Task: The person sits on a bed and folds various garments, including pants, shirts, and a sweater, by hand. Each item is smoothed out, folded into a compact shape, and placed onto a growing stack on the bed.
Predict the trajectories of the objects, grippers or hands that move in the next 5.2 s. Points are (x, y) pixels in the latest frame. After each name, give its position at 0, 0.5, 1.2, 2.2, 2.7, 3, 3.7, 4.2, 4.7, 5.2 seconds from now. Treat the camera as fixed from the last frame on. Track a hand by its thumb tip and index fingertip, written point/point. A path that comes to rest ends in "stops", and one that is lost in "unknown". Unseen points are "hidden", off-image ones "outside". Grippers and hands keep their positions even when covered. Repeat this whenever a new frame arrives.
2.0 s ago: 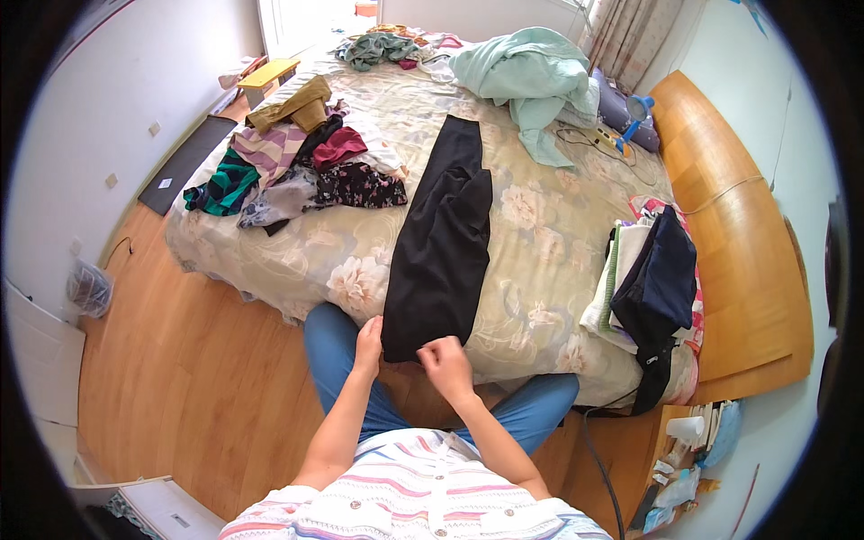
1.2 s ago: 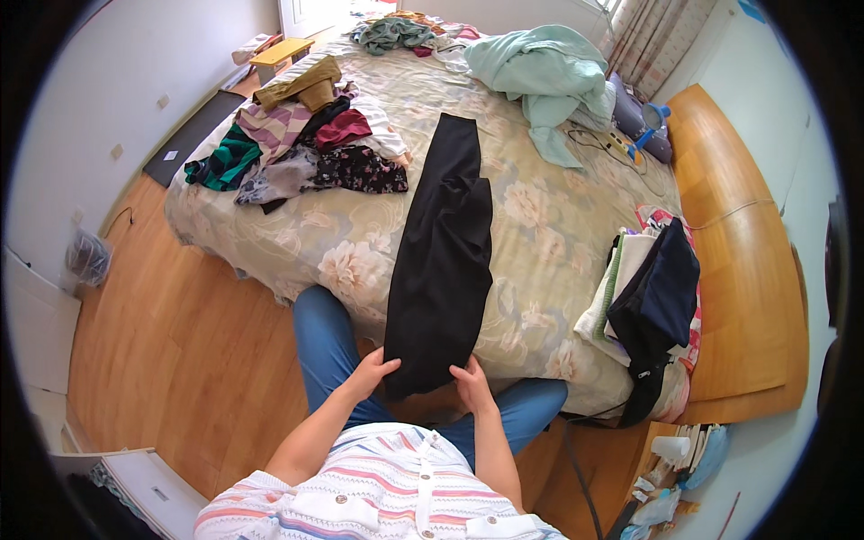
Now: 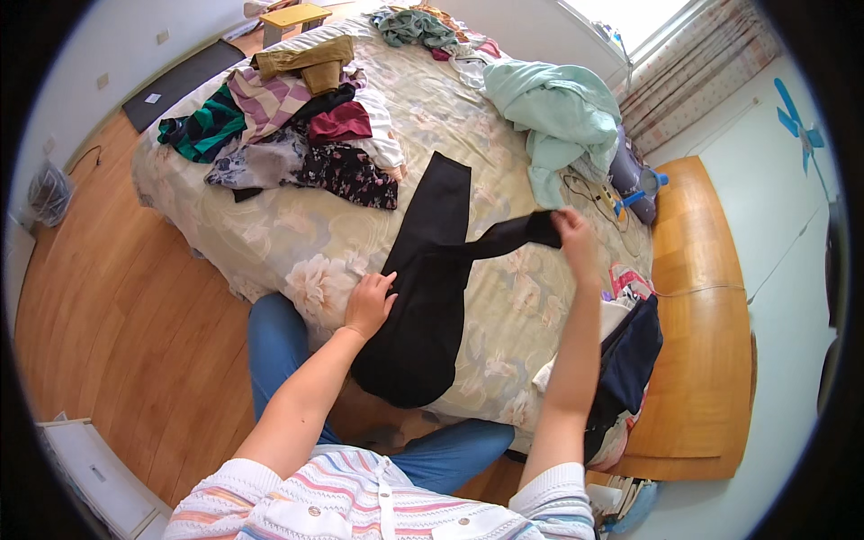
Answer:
black pants: (425, 294) (420, 275) (419, 280) (418, 291) (416, 299) (414, 299) (413, 290) (420, 293) (546, 470) (573, 251)
left hand: (395, 295)/(395, 277) (380, 290)/(372, 288) (373, 285)/(370, 270) (378, 279)/(377, 265) (375, 282)/(365, 278) (382, 279)/(368, 271) (383, 264)/(377, 266) (392, 264)/(391, 267) (521, 452)/(536, 412) (616, 122)/(614, 123)
right hand: (557, 216)/(555, 215) (553, 129)/(548, 133) (474, 239)/(468, 239) (443, 304)/(440, 308) (446, 347)/(443, 352) (450, 345)/(455, 350) (448, 296)/(457, 293) (453, 296)/(444, 297) (661, 449)/(655, 409) (689, 193)/(673, 190)

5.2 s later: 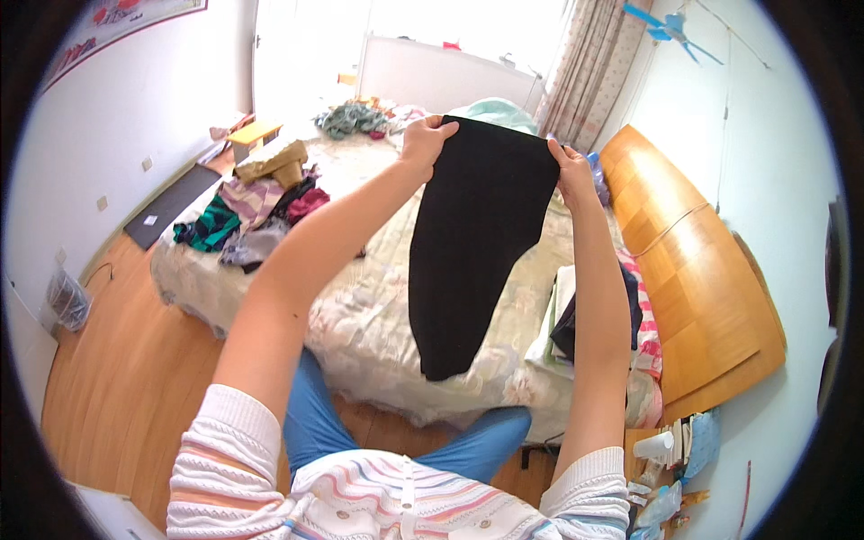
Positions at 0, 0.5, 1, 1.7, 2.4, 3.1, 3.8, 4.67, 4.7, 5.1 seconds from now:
black pants: (479, 223) (461, 253) (440, 301) (433, 317) (427, 319) (429, 324) (424, 345) (434, 326) (435, 326) (436, 317)
left hand: (456, 124)/(460, 126) (420, 275)/(409, 282) (396, 334)/(387, 322) (381, 321)/(384, 322) (386, 332)/(387, 331) (385, 332)/(386, 332) (400, 339)/(411, 334) (401, 419)/(415, 408) (398, 415)/(411, 405) (413, 340)/(406, 351)
right hand: (550, 140)/(542, 147) (491, 293)/(496, 303) (460, 346)/(466, 343) (453, 328)/(455, 331) (432, 283)/(440, 282) (428, 281)/(434, 275) (412, 463)/(412, 456) (439, 400)/(447, 389) (440, 398)/(449, 387) (481, 351)/(443, 364)

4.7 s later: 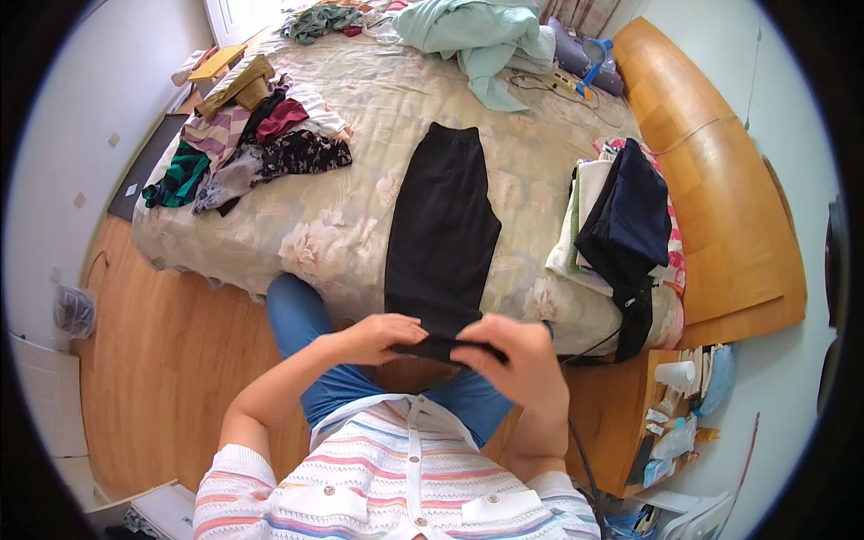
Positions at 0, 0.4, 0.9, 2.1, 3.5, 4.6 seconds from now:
black pants: (441, 246) (443, 224) (445, 218) (534, 109) (494, 135) (431, 272)
left hand: (409, 352)/(422, 339) (417, 257)/(411, 269) (410, 294)/(415, 275) unknown
right hand: (456, 354)/(465, 340) (498, 262)/(455, 280) (474, 279)/(472, 270) outside outside (454, 390)/(457, 381)

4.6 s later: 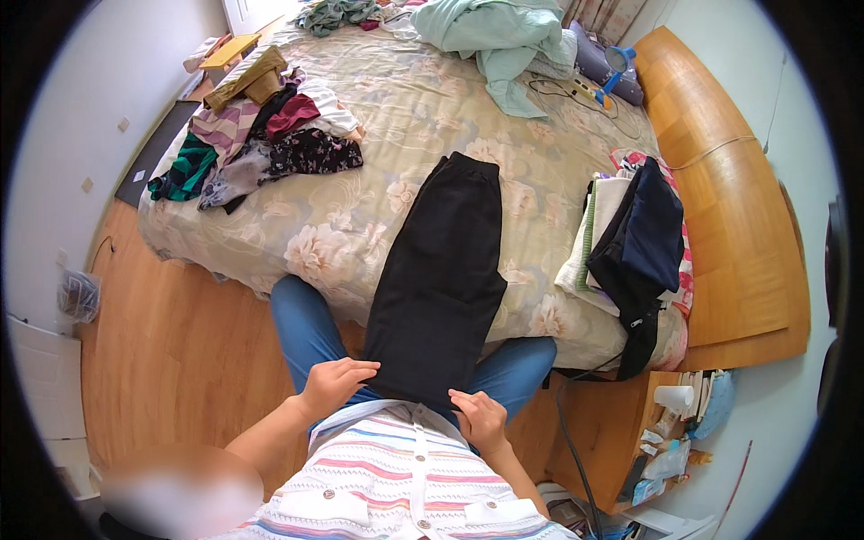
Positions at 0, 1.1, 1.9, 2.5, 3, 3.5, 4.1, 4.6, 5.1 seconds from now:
black pants: (439, 283) (460, 220) (513, 251) (783, 208) (665, 256) (614, 241) stops
left hand: (365, 379)/(370, 374) (414, 267)/(416, 244) (420, 203)/(418, 211) (705, 145)/(704, 142) (496, 261)/(505, 258) (388, 268)/(393, 259) (337, 254)/(347, 239) (260, 130)/(259, 123) (487, 298)/(506, 276)
right hand: (455, 405)/(458, 398) (467, 273)/(482, 252) (539, 238)/(537, 248) (768, 223)/(762, 228) (657, 231)/(675, 226) (456, 245)/(467, 229) (476, 257)/(477, 242) (465, 251)/(468, 233) (573, 309)/(608, 313)

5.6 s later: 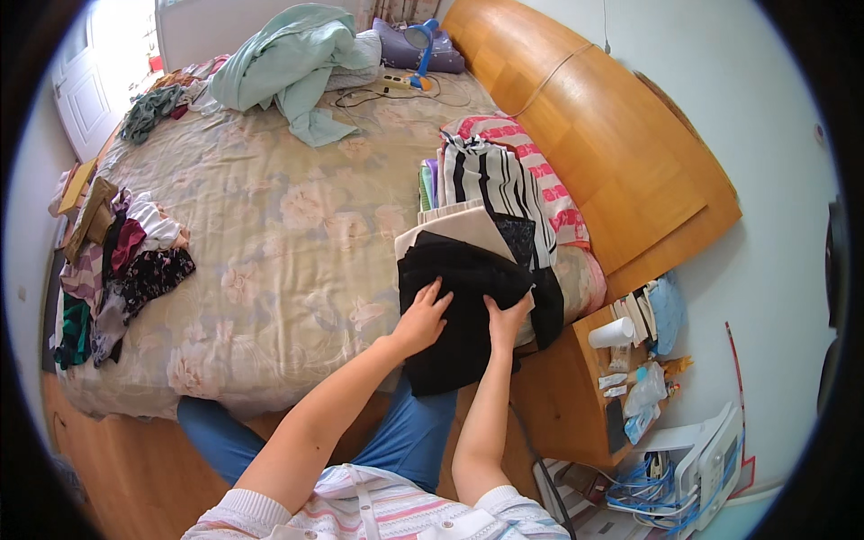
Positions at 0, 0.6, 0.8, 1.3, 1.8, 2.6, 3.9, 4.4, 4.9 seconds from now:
black pants: (459, 317) (443, 335) (420, 360) (350, 240) (337, 260) stops
folded navy garment: hidden (474, 271) (423, 276) (348, 136) hidden hidden hidden hidden hidden
folded beige pants: (462, 227) (462, 227) (462, 227) (462, 227) (457, 272) (454, 272) (431, 297) (414, 258) (362, 201)
left hand: (441, 322)/(452, 293) (445, 318)/(438, 284) (428, 330)/(418, 302) (349, 211)/(326, 182) (339, 309)/(344, 290) (342, 353)/(351, 341) stops
right hand: (486, 296)/(518, 286) (466, 301)/(479, 283) (425, 315)/(435, 297) (373, 186)/(378, 154) (522, 262)/(524, 257) (484, 256)/(511, 243) (448, 282)/(441, 273) (453, 186)/(470, 174) (399, 151)/(422, 129)

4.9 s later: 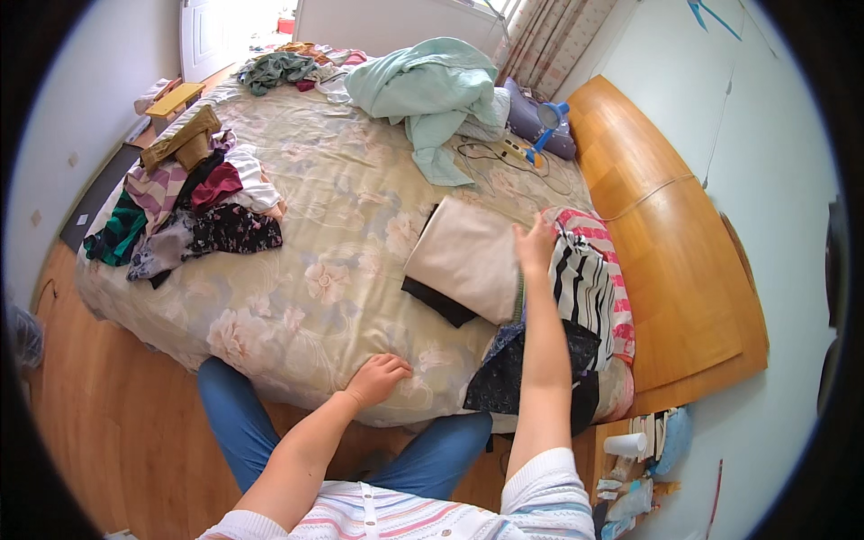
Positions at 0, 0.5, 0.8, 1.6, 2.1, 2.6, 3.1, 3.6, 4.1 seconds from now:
dark blue patterned garment: (510, 371) (510, 371) (537, 370) (533, 376) (502, 418) (466, 426) (448, 445) (419, 450) (422, 193)
left hand: (396, 379)/(407, 375) (393, 379)/(405, 375) (394, 378)/(407, 375) (391, 378)/(407, 374) (403, 405)/(414, 407) (450, 398)/(477, 388) (455, 431)/(457, 418) (387, 311)/(404, 322) (336, 130)/(348, 136)
right hand: (514, 225)/(539, 213) (437, 314)/(444, 300) (547, 406)/(566, 394) (553, 372)/(560, 366) (547, 338)/(544, 329) (531, 326)/(543, 318) (506, 408)/(498, 398) (527, 318)/(515, 312) (528, 190)/(515, 177)

